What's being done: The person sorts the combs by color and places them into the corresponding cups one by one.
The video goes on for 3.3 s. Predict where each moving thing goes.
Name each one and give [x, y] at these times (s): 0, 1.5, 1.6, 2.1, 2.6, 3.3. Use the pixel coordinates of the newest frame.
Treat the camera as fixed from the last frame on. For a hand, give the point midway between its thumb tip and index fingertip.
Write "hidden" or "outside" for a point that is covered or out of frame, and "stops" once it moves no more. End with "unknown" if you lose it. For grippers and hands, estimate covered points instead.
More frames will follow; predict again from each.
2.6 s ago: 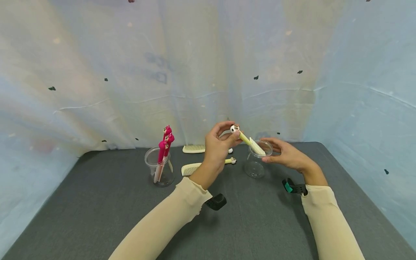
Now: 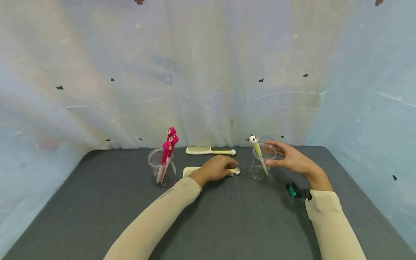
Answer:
yellow panda-head comb: [212, 171] [213, 171] [214, 172] [217, 172] [220, 170] [214, 169]
left hand: [234, 171] [238, 170] [238, 170] [240, 169] [241, 162] [233, 151]

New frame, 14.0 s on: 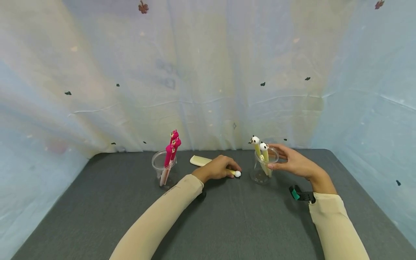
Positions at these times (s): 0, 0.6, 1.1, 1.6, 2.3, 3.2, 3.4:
yellow panda-head comb: [214, 166] [218, 170] [226, 169] [225, 168] [227, 167] [228, 157] [230, 153]
left hand: [236, 175] [240, 175] [240, 164] [232, 150] [227, 146] [218, 139] [218, 135]

